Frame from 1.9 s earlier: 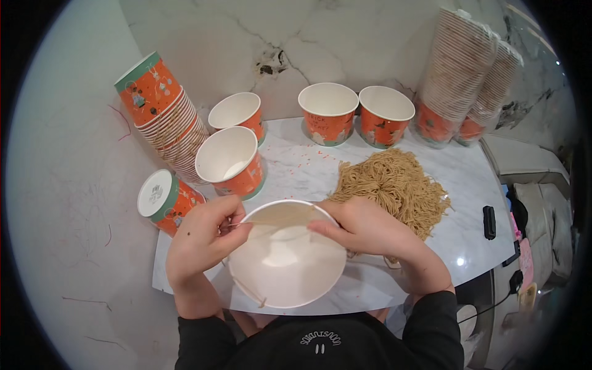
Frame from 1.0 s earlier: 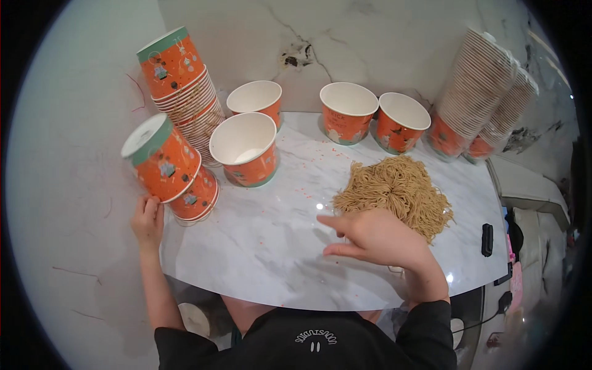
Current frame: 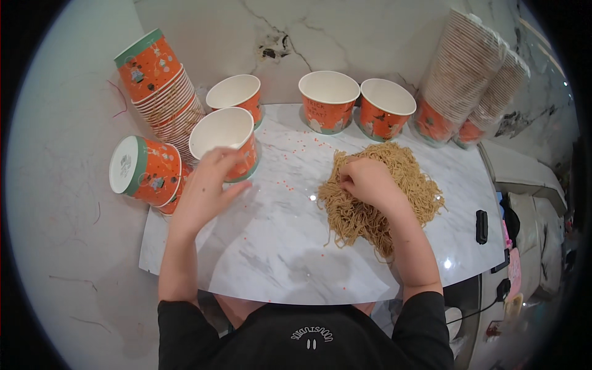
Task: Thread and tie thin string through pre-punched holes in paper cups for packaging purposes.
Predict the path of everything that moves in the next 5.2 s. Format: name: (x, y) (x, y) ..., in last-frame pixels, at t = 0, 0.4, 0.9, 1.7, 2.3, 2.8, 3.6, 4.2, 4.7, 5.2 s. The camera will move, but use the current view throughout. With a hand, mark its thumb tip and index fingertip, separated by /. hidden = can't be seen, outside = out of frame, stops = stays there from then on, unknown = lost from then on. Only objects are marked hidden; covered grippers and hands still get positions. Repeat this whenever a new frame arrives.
orange paper cup with string handle: (145, 171) (147, 169) (159, 171) stops
orange paper cup: (224, 142) (224, 142) (224, 142) (281, 180) (283, 192) (283, 196) (287, 195) (299, 208) (296, 212) (307, 225)
piece of thin tan string: hidden (357, 150) (341, 156) (310, 168) hidden hidden (309, 164) (312, 187) (309, 187) (302, 192)
left hand: (248, 190)/(243, 162) (169, 150)/(143, 133) (163, 163)/(155, 146) (262, 179)/(270, 154) (274, 183)/(280, 151) (275, 191)/(284, 157) (279, 188)/(253, 177) (299, 209)/(306, 178) (301, 193)/(306, 188) (292, 188)/(293, 182)
right hand: (343, 186)/(346, 181) (369, 143)/(370, 145) (550, 198)/(548, 197) (309, 178)/(311, 171) (287, 199)/(296, 155) (286, 206)/(292, 165) (318, 166)/(307, 161) (324, 185)/(313, 180) (322, 185)/(316, 178) (314, 197)/(307, 188)

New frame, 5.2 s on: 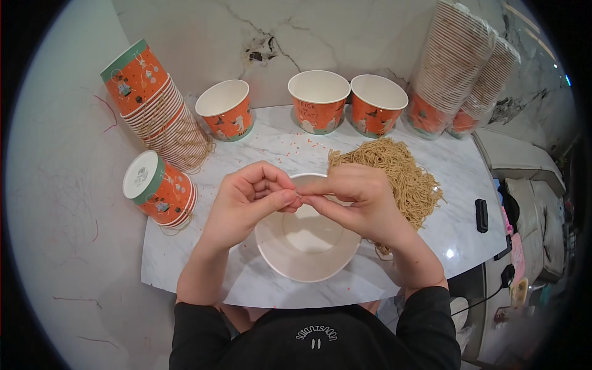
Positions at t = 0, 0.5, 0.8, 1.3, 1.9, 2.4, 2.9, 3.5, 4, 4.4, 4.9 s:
orange paper cup: (307, 228) (280, 198) (288, 186) (290, 187) (290, 189) (269, 201) (279, 195) (281, 213) (335, 284) (326, 279) (309, 269)
piece of thin tan string: (300, 197) (330, 179) (316, 168) (314, 168) (312, 170) (303, 187) (306, 186) (303, 211) (300, 236) (302, 241) (269, 186)
left hand: (289, 194)/(289, 187) (333, 239)/(316, 177) (302, 212)/(304, 159) (296, 217)/(308, 160) (300, 193)/(308, 170) (296, 190)/(298, 187) (289, 194)/(287, 191) (288, 205)/(284, 200) (303, 196)/(303, 230) (299, 184)/(318, 177) (251, 159)/(256, 136)
right hand: (312, 201)/(304, 192) (337, 174)/(339, 178) (326, 171)/(322, 171) (324, 171)/(324, 167) (323, 175)/(321, 169) (311, 189)/(309, 182) (333, 183)/(329, 181) (291, 214)/(285, 184) (308, 244)/(294, 240) (303, 246)/(290, 242) (292, 222)/(277, 212)

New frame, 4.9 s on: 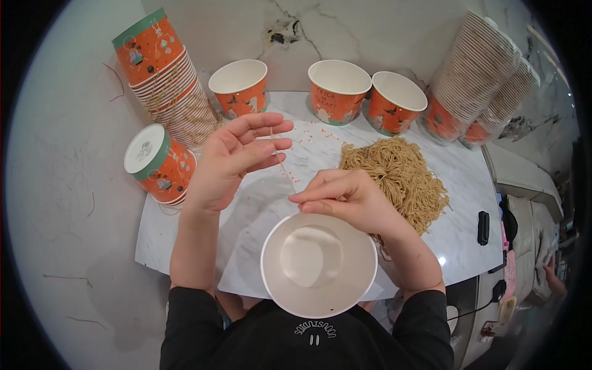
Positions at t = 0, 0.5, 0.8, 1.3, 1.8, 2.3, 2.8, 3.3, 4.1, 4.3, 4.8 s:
orange paper cup: (318, 264) (314, 242) (296, 242) (294, 246) (294, 248) (295, 248) (296, 249) (295, 247) (296, 249) (296, 250) (298, 259)
piece of thin tan string: (286, 173) (300, 169) (302, 168) (304, 186) (303, 181) (303, 195) (304, 191) (308, 184) (309, 189) (306, 191) (307, 198)
left hand: (271, 142)/(276, 118) (282, 143)/(279, 115) (294, 149)/(292, 120) (292, 178)/(293, 158) (304, 191)/(303, 175) (298, 187)/(296, 187) (305, 183)/(300, 184) (306, 180)/(308, 177) (307, 182)/(310, 176) (305, 186)/(308, 181) (300, 194)/(300, 191)
right hand: (305, 213)/(291, 201) (320, 166)/(324, 165) (308, 182)/(308, 182) (306, 179)/(304, 181) (306, 183)/(309, 173) (310, 203)/(314, 195) (307, 196)/(319, 192) (316, 196)/(320, 188) (314, 195)/(320, 187) (313, 196)/(318, 187) (318, 198)/(317, 190)

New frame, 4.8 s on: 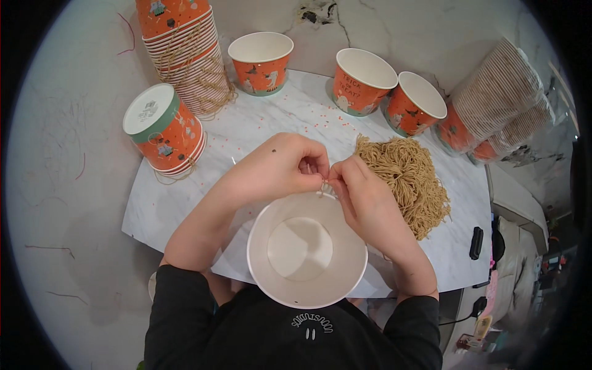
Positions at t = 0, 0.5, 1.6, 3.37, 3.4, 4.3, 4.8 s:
orange paper cup: (306, 249) (311, 232) (314, 224) (308, 232) (308, 232) (297, 245) (299, 245)
piece of thin tan string: (324, 186) (334, 171) (333, 164) (325, 172) (322, 172) (320, 175) (329, 147)
left hand: (317, 180)/(316, 177) (328, 166)/(329, 163) (322, 164)/(320, 164) (312, 154)/(308, 153) (315, 152)/(311, 150) (335, 154)/(322, 150) (289, 155)/(291, 154)
right hand: (335, 188)/(336, 179) (342, 164)/(343, 162) (339, 160)/(335, 160) (335, 185)/(340, 180) (334, 185)/(340, 179) (359, 146)/(316, 150) (442, 125)/(434, 120)

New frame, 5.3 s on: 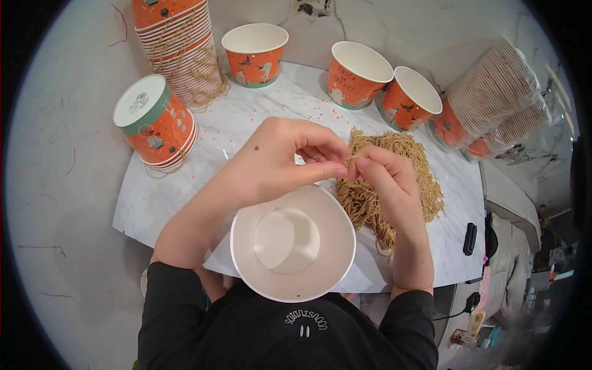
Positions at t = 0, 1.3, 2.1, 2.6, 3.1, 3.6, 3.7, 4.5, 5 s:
orange paper cup: (292, 241) (318, 177) (310, 196) (298, 194) (302, 195) (289, 179) (289, 179) (325, 184) (323, 181)
piece of thin tan string: (350, 160) (308, 142) (343, 147) (340, 166) (338, 165) (331, 171) (333, 171) (350, 182) (354, 159)
left hand: (338, 173)/(351, 146) (315, 212)/(338, 199) (321, 185)/(337, 167) (326, 179)/(335, 176) (326, 168)/(333, 171) (326, 168)/(323, 174) (327, 168)/(321, 176) (336, 191)/(335, 190) (330, 153)/(343, 124)
right hand: (360, 161)/(352, 176) (425, 294)/(440, 287) (349, 180)/(352, 171) (346, 180)/(346, 168) (349, 179)/(345, 165) (344, 182)/(344, 169) (346, 183)/(344, 171) (356, 206)/(357, 178) (357, 173)/(361, 161)

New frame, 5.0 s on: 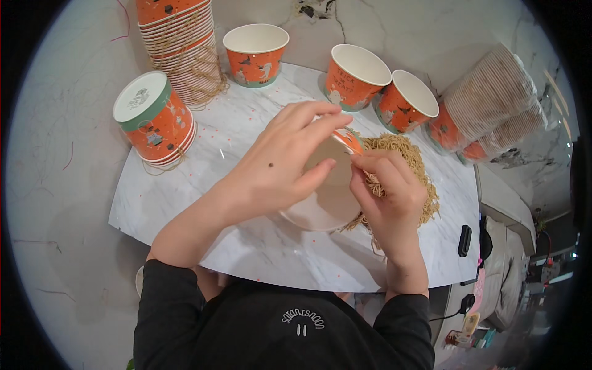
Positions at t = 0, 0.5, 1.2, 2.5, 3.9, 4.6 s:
orange paper cup: (322, 180) (321, 221) (312, 220) (326, 220) (313, 228) (310, 227)
piece of thin tan string: (352, 159) (314, 225) (292, 234) (318, 216) (281, 225) (285, 224)
left hand: (329, 153)/(343, 124) (328, 189)/(328, 178) (324, 172)/(318, 165) (333, 141)/(332, 151) (320, 170)/(311, 164) (322, 162)/(323, 162)
right hand: (355, 173)/(359, 161) (354, 169)/(355, 158) (342, 168)/(343, 160) (354, 158)/(352, 150) (338, 169)/(336, 161) (326, 187)/(334, 174)

